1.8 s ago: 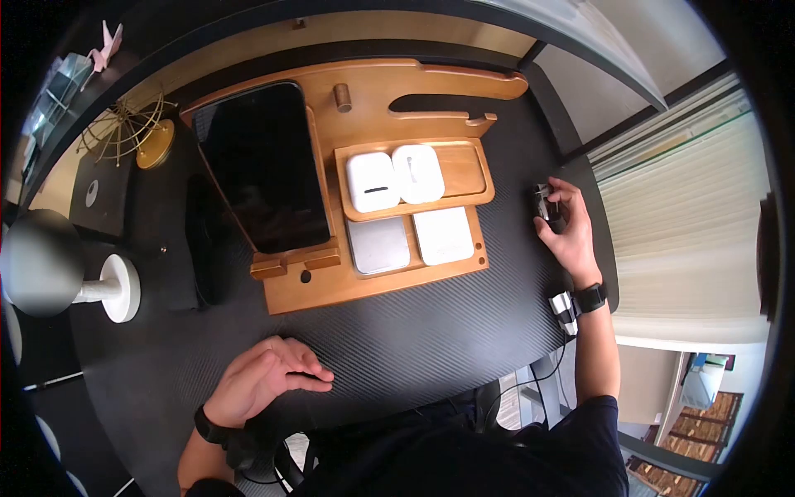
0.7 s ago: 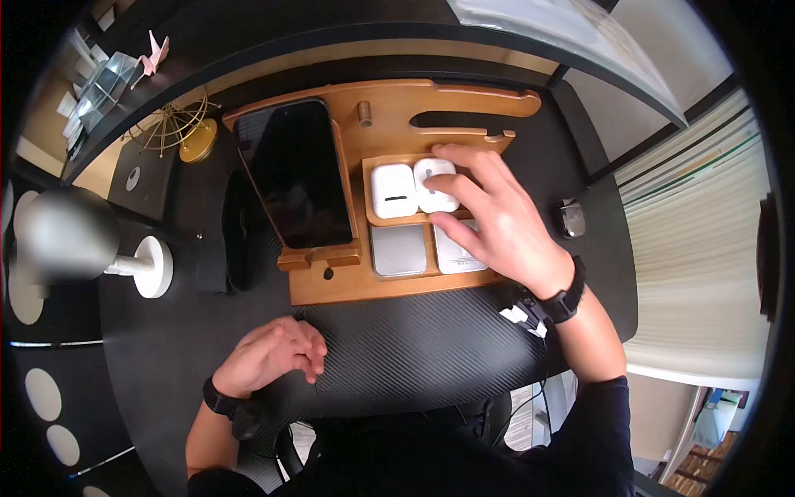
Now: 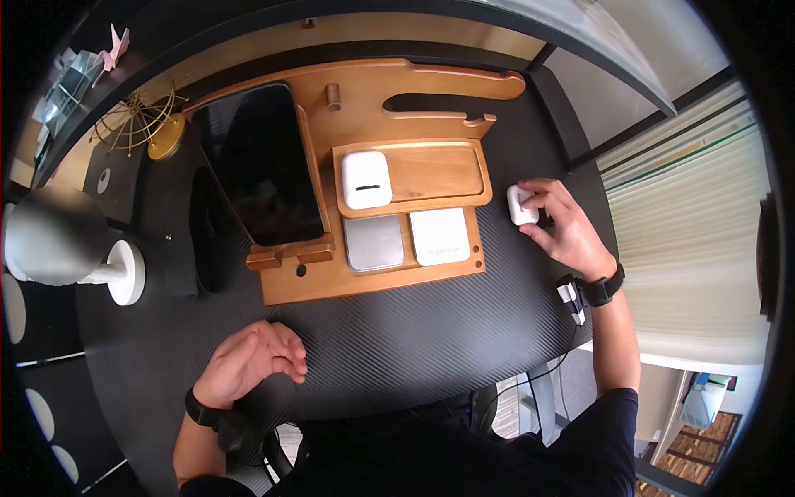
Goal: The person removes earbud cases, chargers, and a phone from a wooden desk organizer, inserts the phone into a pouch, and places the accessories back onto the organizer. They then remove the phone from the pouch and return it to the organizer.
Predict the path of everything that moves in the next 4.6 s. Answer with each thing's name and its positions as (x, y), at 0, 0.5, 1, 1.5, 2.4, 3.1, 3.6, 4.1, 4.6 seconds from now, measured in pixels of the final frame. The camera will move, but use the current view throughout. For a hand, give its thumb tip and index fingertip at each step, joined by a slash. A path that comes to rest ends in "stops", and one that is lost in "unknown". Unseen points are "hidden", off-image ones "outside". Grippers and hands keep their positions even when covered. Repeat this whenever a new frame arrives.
white earbud case with dark stripe: (366, 179) (366, 179) (500, 155) (496, 205) stops
white magnetic power bank: (440, 236) (440, 236) (440, 236) (440, 236) (431, 237) (443, 247) (517, 272) (525, 257) (525, 257)
right hand: (527, 230)/(533, 207) (424, 232)/(415, 194) (500, 181)/(509, 149) (502, 221)/(498, 195) (424, 274)/(432, 207) (437, 296)/(434, 213) (506, 323)/(514, 248) (453, 336)/(456, 252) (364, 281)/(371, 212)

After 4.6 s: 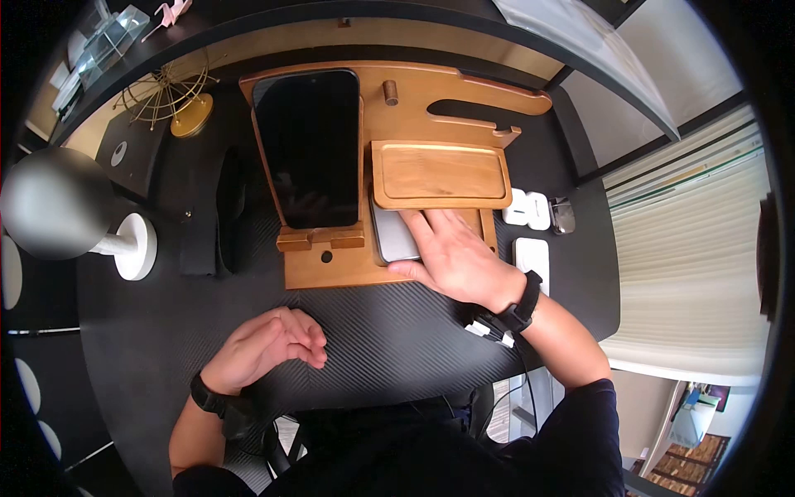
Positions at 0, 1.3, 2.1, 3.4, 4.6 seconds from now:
silver power bank: (397, 235) (446, 327) stops
black smartphone: (309, 149) (309, 149) (306, 137) (307, 187) (316, 211)
black leather pouch: (212, 215) (212, 215) (212, 215) (175, 195) (236, 201)
left hand: (274, 314)/(302, 344) (209, 223)/(232, 194) (262, 233)/(233, 152) (143, 246)/(121, 226) (203, 313)/(204, 238)
right hand: (393, 270)/(404, 205) (402, 268)/(398, 201) (363, 191)/(366, 115) (349, 220)/(353, 114) (377, 274)/(363, 199)

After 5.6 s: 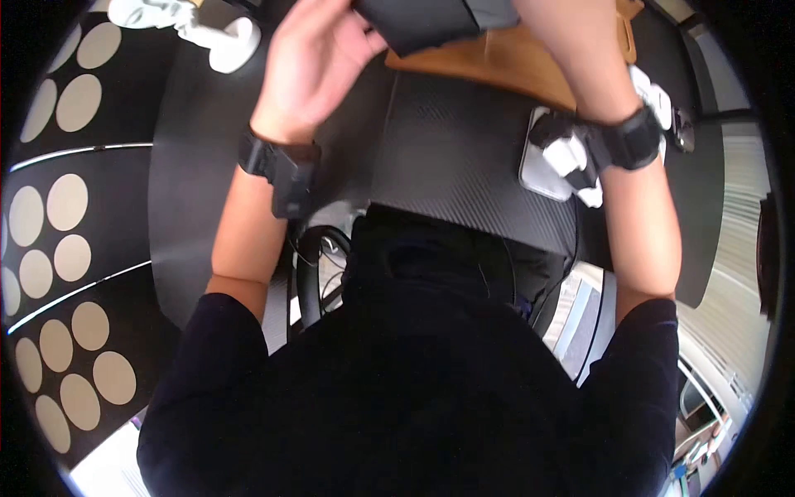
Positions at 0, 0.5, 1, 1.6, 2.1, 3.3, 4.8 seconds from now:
black smartphone: (494, 12) outside hidden outside hidden hidden hidden
black leather pouch: (420, 22) (411, 2) outside outside outside (333, 32) (340, 27)
left hand: outside outside outside outside (369, 3)/outside (308, 24)/(316, 15) (298, 33)/(307, 25)

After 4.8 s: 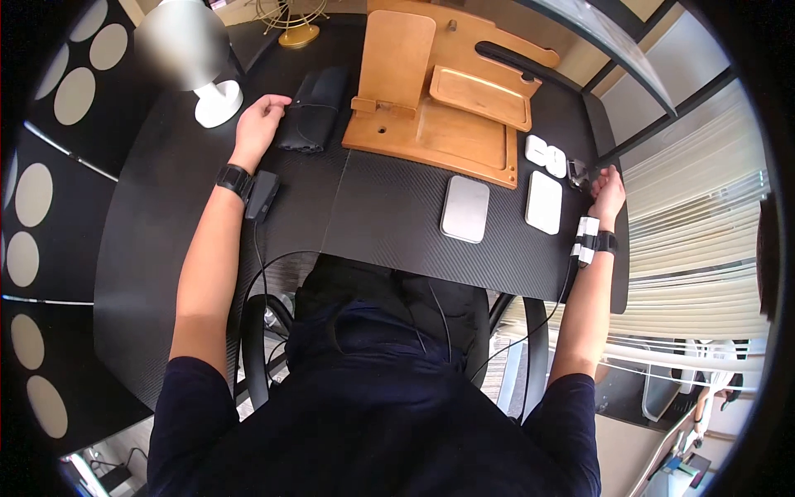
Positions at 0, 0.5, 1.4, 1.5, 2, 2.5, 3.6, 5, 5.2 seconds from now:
white earbud case with dark stripe: (537, 150) (537, 150) (537, 150) (537, 150) (537, 150) (537, 150) (532, 145) (450, 81) (450, 81)
right hand: (612, 164)/(603, 171) (610, 163)/(600, 171) (572, 181)/(581, 153) (572, 180)/(581, 153) (567, 171)/(573, 148) (558, 164)/(562, 142) (530, 159)/(532, 134) (572, 173)/(552, 141) (565, 175)/(548, 142)

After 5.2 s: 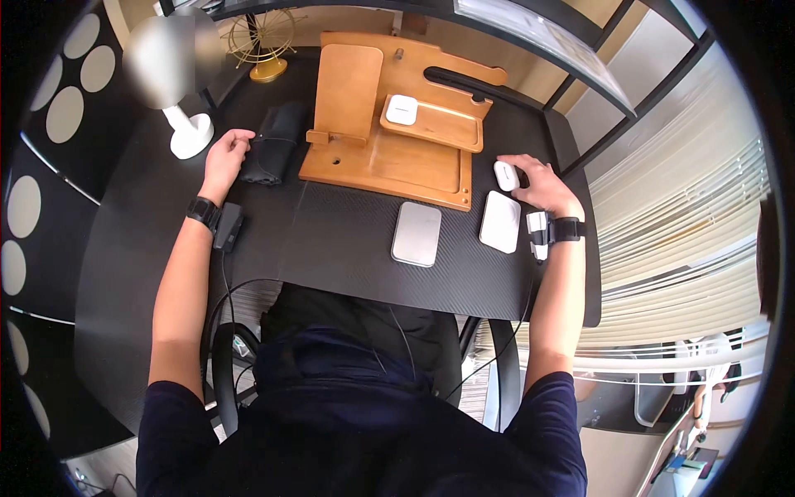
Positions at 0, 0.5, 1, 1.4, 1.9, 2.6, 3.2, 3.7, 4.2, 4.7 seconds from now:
dark earbud case: (522, 178) (522, 178) (522, 178) (524, 161) (466, 123) stops
white rounded earbud case: (506, 175) (441, 120) (430, 116) stops
silver power bank: (416, 234) (416, 234) (416, 234) (416, 234) (416, 234) (408, 244) (394, 205) (396, 159) (390, 155) (390, 155)
right hand: (522, 193)/(503, 161) (444, 137)/(454, 111) (527, 145)/(523, 122) (518, 176)/(528, 142) (458, 139)/(483, 118) (413, 258)/(421, 210) (401, 241)/(398, 191) (399, 188)/(401, 156) (421, 194)/(418, 164) (489, 243)/(503, 199)

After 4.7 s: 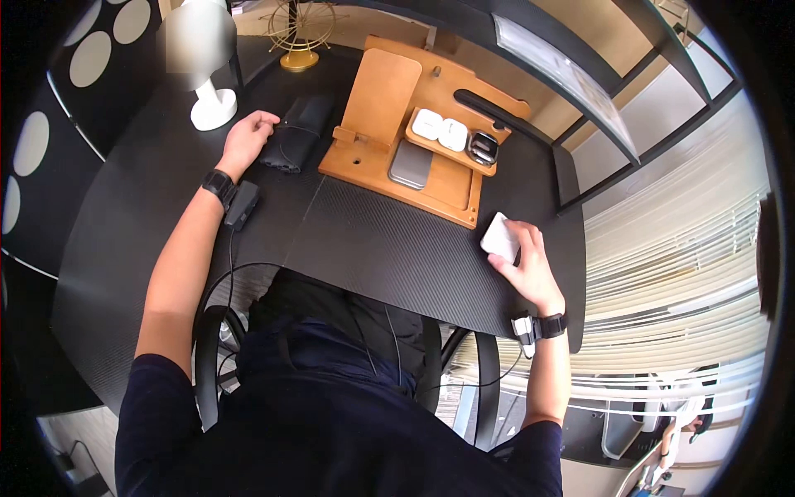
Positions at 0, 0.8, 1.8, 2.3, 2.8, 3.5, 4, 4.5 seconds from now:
white magnetic power bank: (502, 240) (443, 181) (396, 173) stops
black smartphone: hidden hidden hidden hidden hidden (397, 70) (379, 89) (381, 89)
black leather pouch: (297, 134) (297, 134) (270, 85) (364, 109) (367, 107) (267, 96) (280, 125) (285, 126)
left hand: (268, 126)/(275, 122) (275, 127)/(270, 119) (252, 87)/(256, 79) (337, 141)/(344, 108) (328, 122)/(326, 94) (241, 97)/(241, 84) (257, 118)/(256, 108) (252, 120)/(251, 107)
right hand: (491, 261)/(509, 223) (446, 208)/(462, 172) (527, 195)/(521, 182) (359, 138)/(355, 97) (370, 149)/(389, 130) (407, 96)/(415, 94) (392, 107)/(400, 104) (393, 111)/(408, 95)

